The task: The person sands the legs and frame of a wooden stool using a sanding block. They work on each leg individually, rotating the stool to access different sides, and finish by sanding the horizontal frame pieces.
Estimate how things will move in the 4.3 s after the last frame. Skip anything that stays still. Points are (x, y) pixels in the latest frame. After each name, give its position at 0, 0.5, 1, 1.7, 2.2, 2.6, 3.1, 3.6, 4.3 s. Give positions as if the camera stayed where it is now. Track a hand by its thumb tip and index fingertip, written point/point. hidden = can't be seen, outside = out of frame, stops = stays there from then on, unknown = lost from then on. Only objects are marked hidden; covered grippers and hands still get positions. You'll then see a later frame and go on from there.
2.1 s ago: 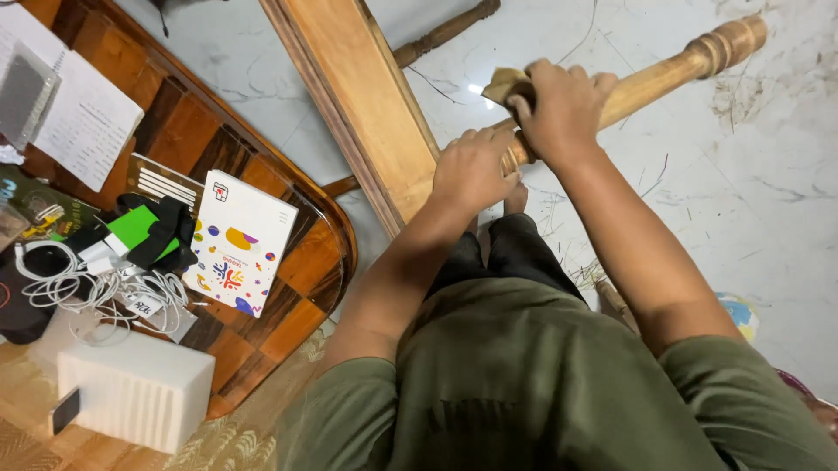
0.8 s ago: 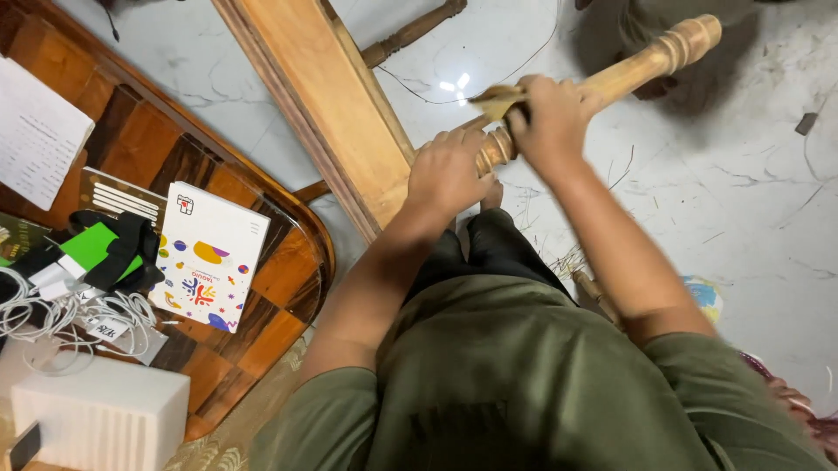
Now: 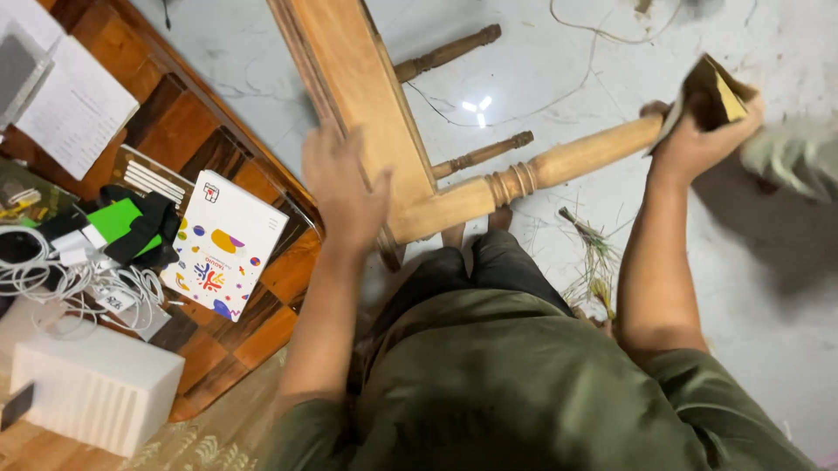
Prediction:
wooden stool with turned legs: (393, 118) (401, 100) (407, 76) (405, 80) (402, 89) (405, 93) (409, 93) (414, 97) (417, 95)
folded sandpaper: (704, 97) outside (627, 58) (541, 130) (525, 112) (613, 155) (555, 144) (618, 145) (544, 157)
left hand: (398, 165)/(370, 129) (414, 160)/(363, 150) (432, 126)/(435, 94) (429, 122)/(436, 109) (424, 126)/(437, 121) (404, 131)/(432, 118) (403, 130)/(433, 114) (405, 133)/(433, 121) (409, 125)/(432, 116)
right hand: (701, 90)/(742, 83) outside (624, 74)/(667, 32) (551, 109)/(552, 98) (554, 126)/(557, 105) (588, 149)/(609, 143) (559, 143)/(577, 134) (588, 156)/(607, 137) (564, 145)/(569, 131)

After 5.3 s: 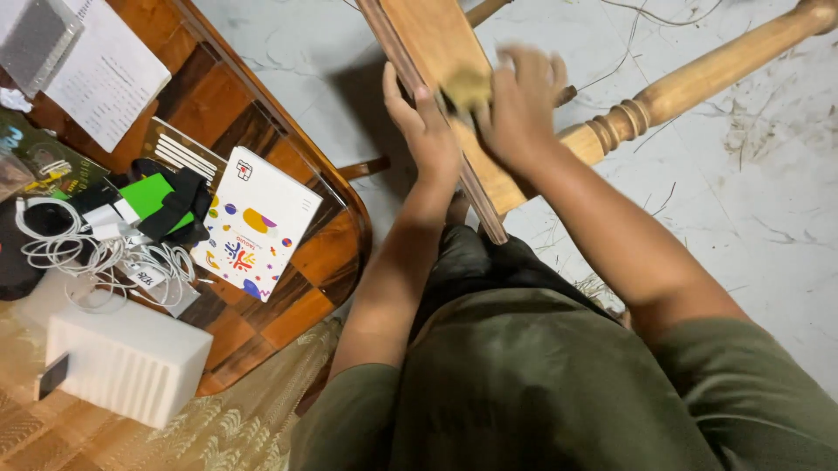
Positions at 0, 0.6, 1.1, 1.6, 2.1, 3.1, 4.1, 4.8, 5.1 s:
wooden stool with turned legs: (445, 46) (420, 20) (431, 31) (448, 57) (500, 76) (557, 66) (530, 47) (529, 77) (517, 59)
folded sandpaper: (469, 89) (437, 51) (460, 77) (542, 166) (615, 138) (645, 111) (598, 154) (693, 86) (612, 139)
left hand: (418, 94)/(387, 73) (417, 96)/(385, 74) (433, 92)/(386, 69) (458, 95)/(406, 63) (476, 108)/(502, 116) (528, 108)/(529, 96) (516, 88)/(500, 66) (516, 77)/(504, 59) (526, 85)/(520, 62)
right hand: (487, 108)/(501, 86) (450, 71)/(460, 39) (461, 85)/(482, 69) (565, 155)/(589, 139) (614, 132)/(630, 141) (670, 97)/(684, 85) (611, 120)/(630, 126) (675, 70)/(700, 68) (592, 114)/(649, 103)

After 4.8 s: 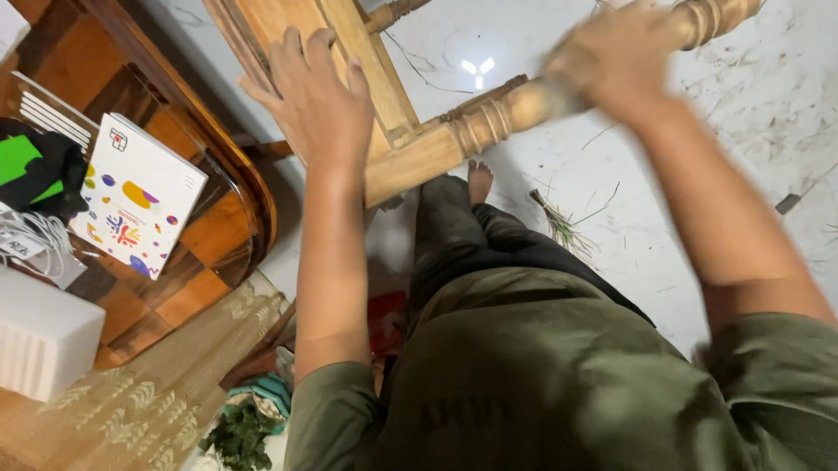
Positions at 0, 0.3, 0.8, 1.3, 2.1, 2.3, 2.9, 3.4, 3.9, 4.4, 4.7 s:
wooden stool with turned legs: (367, 65) (366, 42) (339, 23) (330, 23) (325, 8) (324, 3) (310, 3) (325, 2) outside outside outside
folded sandpaper: (563, 89) (476, 139) (470, 135) (469, 134) (628, 45) (485, 113) (509, 107) (500, 107) (533, 100) (587, 62) (576, 74)
left hand: (351, 64)/(335, 42) (379, 73)/(371, 46) (345, 110)/(377, 46) (345, 93)/(375, 46) (344, 84)/(377, 42) (347, 85)/(377, 43) (344, 101)/(378, 47) (350, 82)/(381, 45) (346, 90)/(382, 45) (346, 93)/(383, 46) (392, 81)/(408, 56)
right hand: (543, 71)/(573, 70) (452, 111)/(516, 103) (488, 92)/(519, 98) (471, 94)/(506, 101) outside/(641, 15) (487, 58)/(512, 76) (494, 61)/(535, 81) (493, 53)/(526, 88) (538, 53)/(560, 81) (592, 18)/(619, 39) (596, 21)/(619, 39)

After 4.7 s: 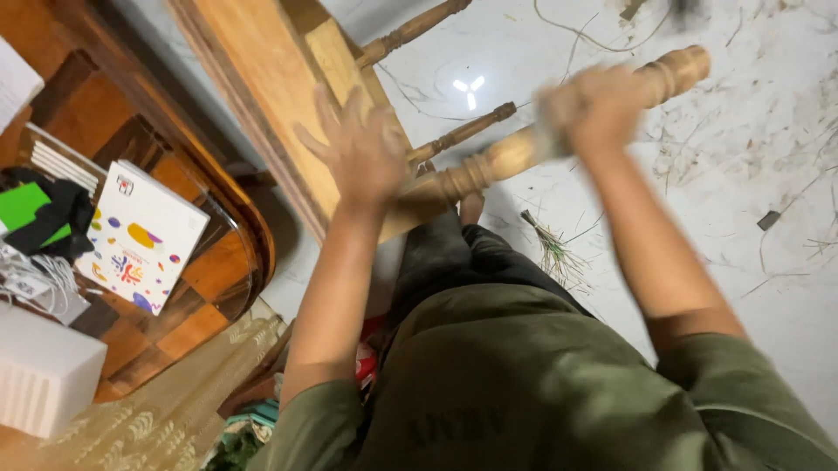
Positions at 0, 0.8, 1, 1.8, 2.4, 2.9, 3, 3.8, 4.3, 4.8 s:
wooden stool with turned legs: (343, 72) (377, 70) (362, 81) (427, 77) (416, 140) (417, 158) (420, 155) (357, 115) (319, 123) (337, 102)
folded sandpaper: (553, 128) (605, 89) (604, 94) (694, 57) (638, 180) outside outside (655, 83) (628, 107) (609, 138)
left hand: (384, 144)/(399, 122) (512, 190)/(475, 168) (514, 194)/(475, 165) (480, 198)/(449, 223) (467, 194)/(440, 215) (463, 200)/(427, 224) (461, 209)/(432, 224) (326, 230)/(294, 235) (308, 242)/(274, 237) (285, 205)/(238, 202)
right hand: (568, 84)/(590, 99) (594, 41)/(627, 69) (596, 47)/(629, 77) (649, 34)/(669, 46) (591, 166)/(612, 161) outside outside (637, 29)/(666, 51) (614, 52)/(629, 77) (597, 92)/(619, 112)

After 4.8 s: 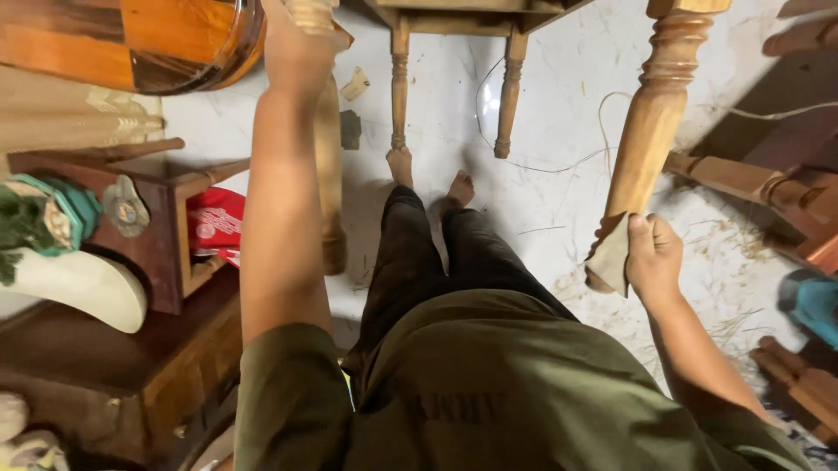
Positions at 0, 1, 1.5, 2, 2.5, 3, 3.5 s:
wooden stool with turned legs: (478, 16) outside outside outside outside outside outside
folded sandpaper: (613, 255) (606, 196) (648, 73) (655, 64) (644, 80) (645, 67) (649, 75)
left hand: (335, 48)/outside outside unknown
right hand: (638, 218)/(636, 244) (637, 178)/(649, 192) (611, 66)/(687, 66) (610, 66)/(629, 72) (602, 89)/(634, 92) (612, 74)/(632, 77) (616, 80)/(619, 54)

